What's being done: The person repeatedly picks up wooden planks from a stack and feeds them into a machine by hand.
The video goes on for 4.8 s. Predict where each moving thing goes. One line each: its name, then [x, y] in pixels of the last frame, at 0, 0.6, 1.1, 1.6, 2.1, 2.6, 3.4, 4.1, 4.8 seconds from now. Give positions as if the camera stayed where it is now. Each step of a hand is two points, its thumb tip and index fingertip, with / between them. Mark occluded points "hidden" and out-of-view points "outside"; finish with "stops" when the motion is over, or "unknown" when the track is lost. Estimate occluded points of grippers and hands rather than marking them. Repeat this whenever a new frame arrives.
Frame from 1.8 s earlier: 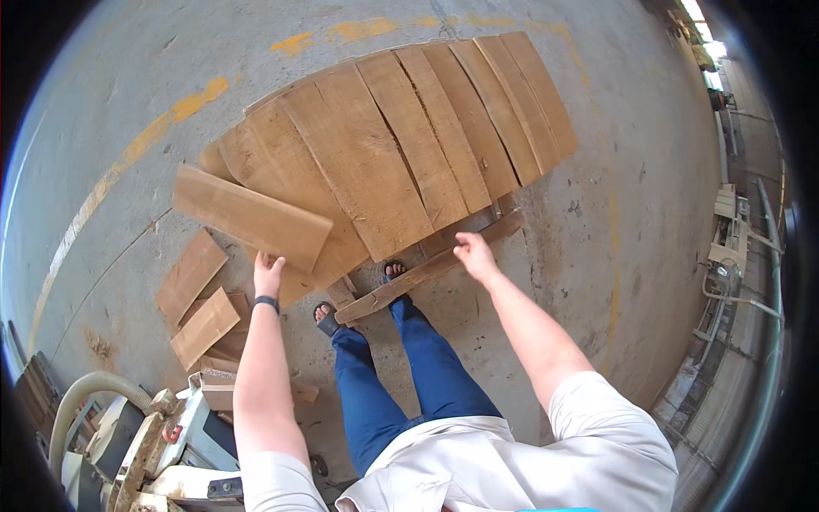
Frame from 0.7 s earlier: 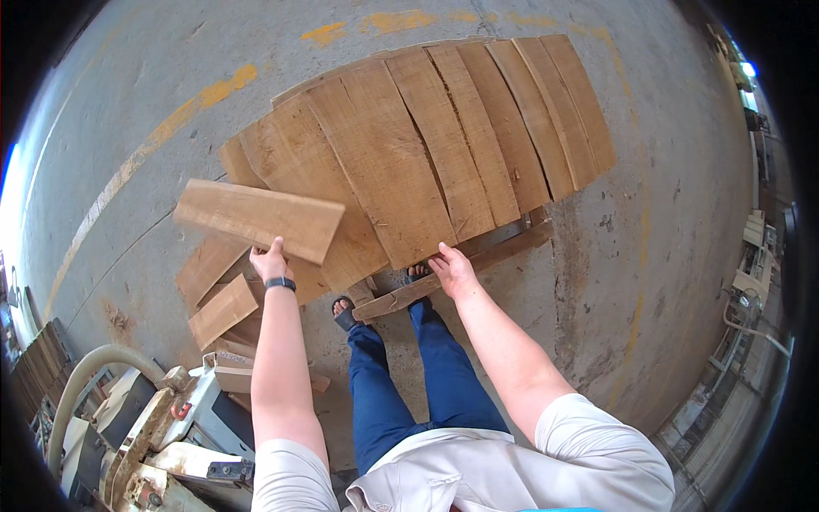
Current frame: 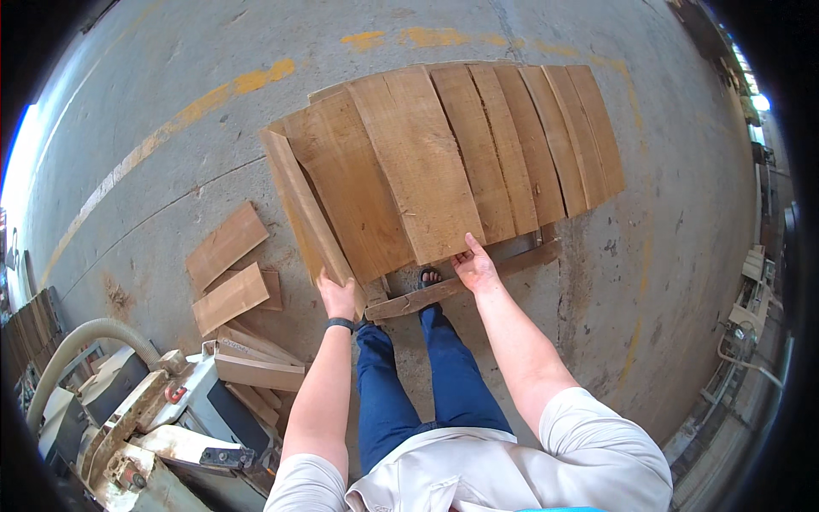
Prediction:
tapered wooden plank: [307, 211] [286, 270] [258, 359] outside outside outside outside outside outside
wide wooden plank: [417, 164] [476, 253] [598, 360] [600, 345] [561, 447] outside outside outside outside
left hand: [341, 279]/[318, 265] [320, 343]/[307, 321] [307, 410]/[290, 382] outside/[324, 498] outside outside outside outside outside
right hand: [470, 235]/[466, 234] [526, 313]/[522, 294] [619, 340]/[617, 335] [624, 312]/[619, 307] [598, 390]/[605, 361] outside outside [329, 498]/[296, 507] [285, 503]/[265, 508]

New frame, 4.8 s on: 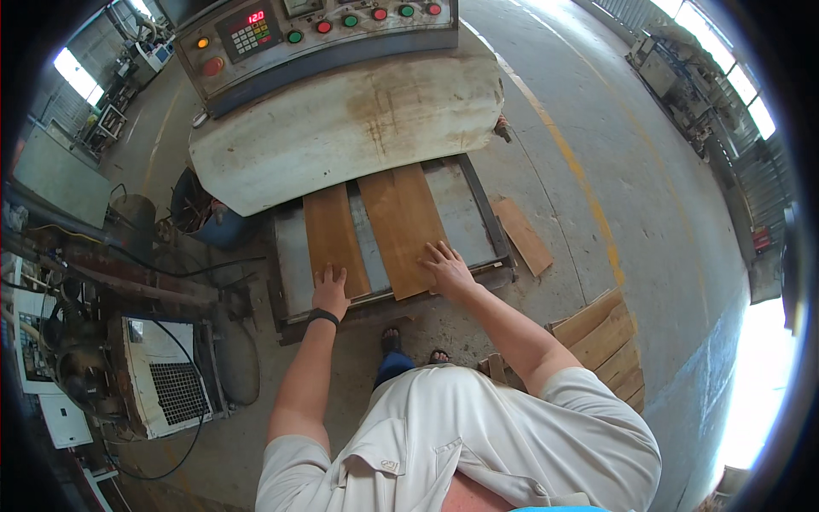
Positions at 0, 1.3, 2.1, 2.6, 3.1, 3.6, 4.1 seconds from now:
tapered wooden plank: [333, 239] [332, 204] [325, 197] hidden hidden hidden hidden
wide wooden plank: [403, 228] [384, 200] [381, 186] [381, 186] hidden hidden hidden
left hand: [348, 303]/[344, 269] [340, 241]/[335, 211] [376, 287]/[377, 266] [441, 339]/[457, 325] [494, 458]/[512, 453] [538, 456]/[550, 450] [566, 435]/[573, 428]
right hand: [434, 291]/[421, 261] [408, 239]/[395, 207] [430, 267]/[426, 254] [445, 435]/[452, 433] [429, 491]/[432, 490] [475, 488]/[477, 487] [529, 474]/[528, 472]

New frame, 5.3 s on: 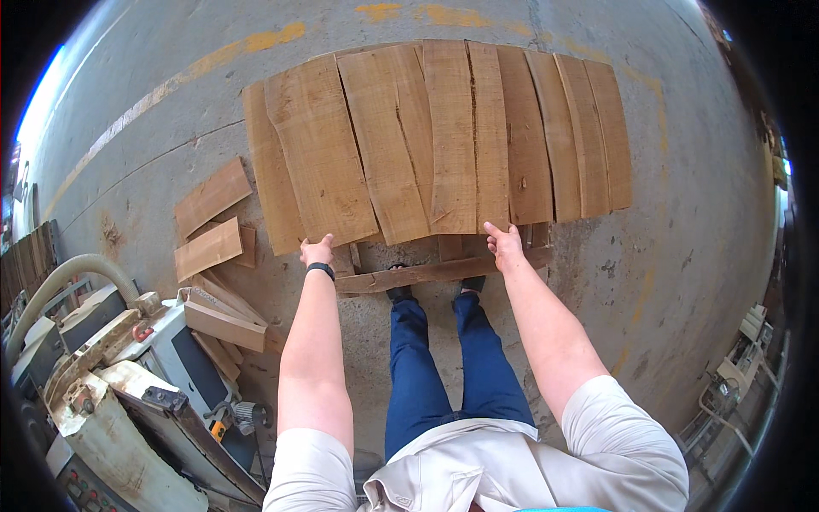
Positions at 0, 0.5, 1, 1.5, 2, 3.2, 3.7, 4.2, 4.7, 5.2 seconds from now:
wide wavy-edged wooden plank: [320, 154] [332, 154] [307, 203] [339, 331] [320, 472] [220, 484] outside outside outside [219, 480]
split wooden plank: [468, 138] [487, 130] [504, 205] [527, 276] [476, 368] [197, 451] [183, 446] [195, 447] [195, 469] [192, 465]
left hand: [331, 236]/[303, 240] [336, 245]/[332, 239] [308, 308]/[298, 292] [328, 377]/[329, 361] [347, 486]/[342, 476] [266, 492]/[265, 490] outside unknown
right hand: [486, 224]/[499, 221] [518, 225]/[532, 224] [547, 304]/[557, 298] [557, 333]/[559, 318] [552, 392]/[555, 377] [229, 452]/[225, 441] [230, 446]/[225, 434] [227, 444]/[222, 426] [237, 463]/[208, 461] [244, 463]/[224, 462]

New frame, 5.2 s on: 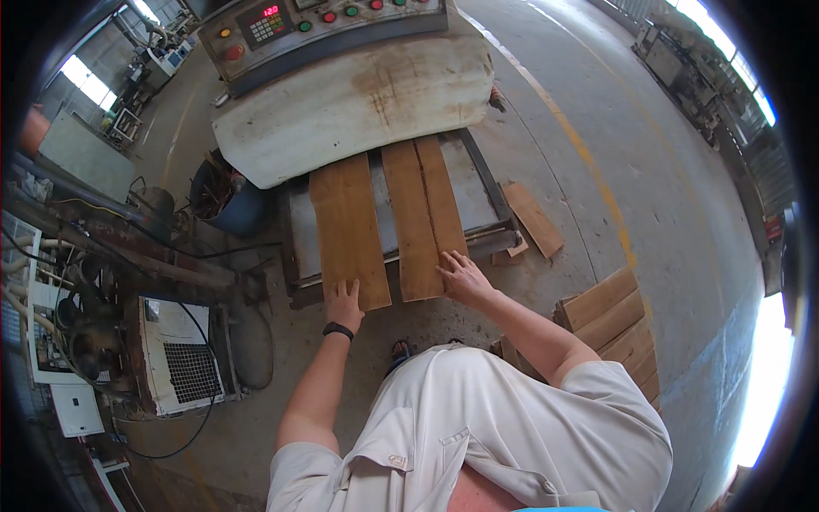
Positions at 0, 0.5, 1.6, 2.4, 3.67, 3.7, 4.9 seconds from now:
wide wavy-edged wooden plank: [348, 230] [346, 218] [339, 191] [348, 177] hidden hidden hidden
split wooden plank: [424, 218] [410, 203] [393, 174] [397, 169] [397, 169] [397, 169] hidden
left hand: [361, 316]/[355, 280] [362, 286]/[354, 252] [345, 225]/[340, 196] [344, 195]/[340, 173] [556, 369]/[562, 372] [550, 371]/[554, 373] [585, 436]/[581, 433]
right hand: [448, 295]/[438, 267] [444, 263]/[430, 240] [413, 203]/[408, 183] [457, 248]/[456, 229] [441, 486]/[445, 485] [445, 484]/[449, 484] [583, 474]/[580, 473]

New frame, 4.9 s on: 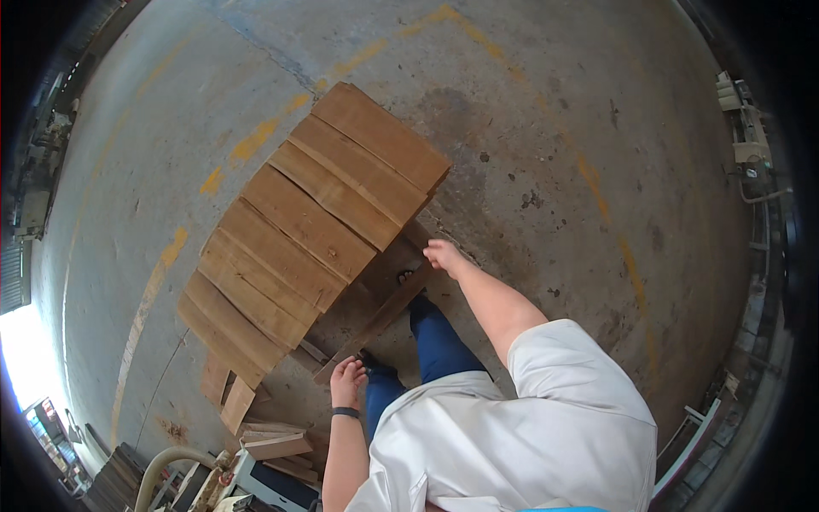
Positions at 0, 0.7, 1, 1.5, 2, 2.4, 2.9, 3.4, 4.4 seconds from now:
narrow pale-edged wooden plank: [358, 170] [358, 161] [373, 150] [374, 155] [367, 158] [365, 241] [347, 274] [295, 382] outside
narrow brown wooden plank: [381, 136] [381, 136] [381, 136] [379, 130] [374, 133] [387, 209] [380, 245] [397, 312] [348, 474]
left hand: [352, 363]/[352, 358] [361, 338]/[358, 332] [362, 348]/[360, 342] [367, 341]/[365, 335] [368, 342]/[366, 337] [380, 308]/[369, 302] [363, 321]/[357, 313] [309, 404]/[315, 397] outside
right hand: [423, 252]/[426, 243] [421, 181]/[425, 183] [435, 165]/[446, 164] [435, 179]/[446, 174] [430, 188]/[427, 184] [410, 304]/[405, 290] [399, 285]/[369, 299] [424, 334]/[420, 326] [403, 462]/[394, 451]

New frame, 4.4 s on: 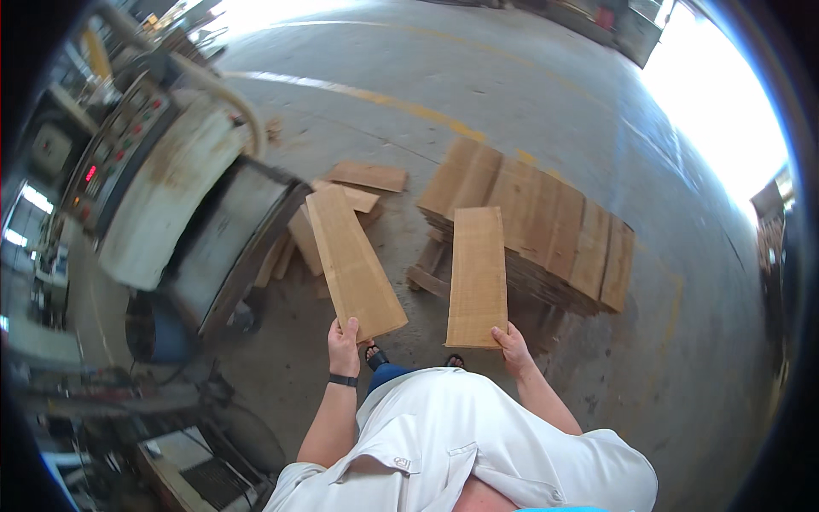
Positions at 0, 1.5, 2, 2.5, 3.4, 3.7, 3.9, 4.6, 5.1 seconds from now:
narrow pale-edged wooden plank: [354, 262] [196, 280] [188, 267] [185, 261] [183, 254] [178, 250] [178, 249] hidden hidden
narrow brown wooden plank: [477, 276] [224, 227] [213, 216] [210, 213] [204, 207] [203, 203] [203, 203] hidden hidden
left hand: [354, 318]/[356, 314] [241, 325]/[226, 306] [219, 296]/[207, 282] [211, 285]/[200, 271] [200, 267]/[190, 255] [202, 259]/[193, 249] [224, 253]/[218, 241] [319, 282]/[324, 267] [403, 300]/[414, 286]
right hand: [494, 329]/[490, 321] [295, 255]/[271, 241] [256, 233]/[242, 223] [246, 224]/[231, 214] [231, 217]/[225, 206] [261, 227]/[256, 220] [316, 259]/[316, 253] [411, 385]/[419, 382] [442, 414]/[447, 414]

